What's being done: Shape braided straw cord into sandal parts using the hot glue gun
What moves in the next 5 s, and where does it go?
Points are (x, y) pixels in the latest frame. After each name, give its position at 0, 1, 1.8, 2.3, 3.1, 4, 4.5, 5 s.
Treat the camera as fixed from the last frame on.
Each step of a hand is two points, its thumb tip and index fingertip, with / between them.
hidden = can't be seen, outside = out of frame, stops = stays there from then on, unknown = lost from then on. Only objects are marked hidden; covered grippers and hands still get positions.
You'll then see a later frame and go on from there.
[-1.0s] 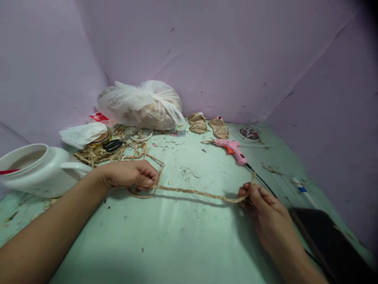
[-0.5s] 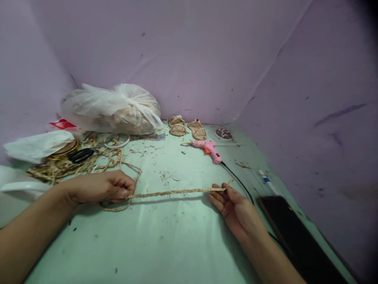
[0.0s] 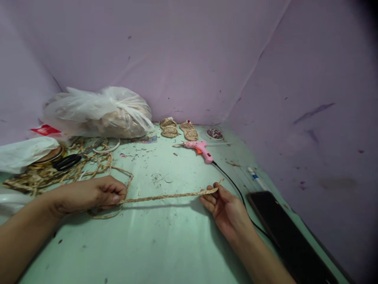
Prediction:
braided straw cord: (135, 200) (130, 202) (108, 237) (107, 231) (93, 245) (92, 244) (91, 243) (95, 241)
left hand: (123, 200)/(112, 206) (176, 256)/(178, 254) (173, 259)/(170, 266) (166, 236)/(180, 234) (164, 215)/(168, 212) (159, 220)/(163, 228) (162, 212)/(168, 208) (163, 211)/(166, 219)
right hand: (214, 187)/(214, 185) (184, 208)/(183, 219) (182, 214)/(180, 223) (181, 222)/(185, 232) (186, 216)/(184, 198) (192, 214)/(183, 208) (186, 216)/(180, 207) (185, 217)/(181, 209)

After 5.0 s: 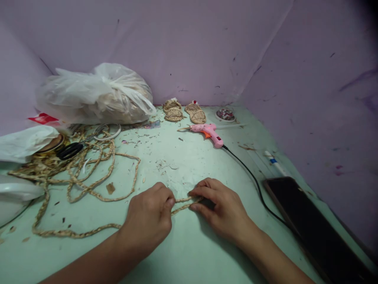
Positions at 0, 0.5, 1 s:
left hand: (169, 198)/(172, 206) (172, 202)/(174, 213) (174, 208)/(175, 213)

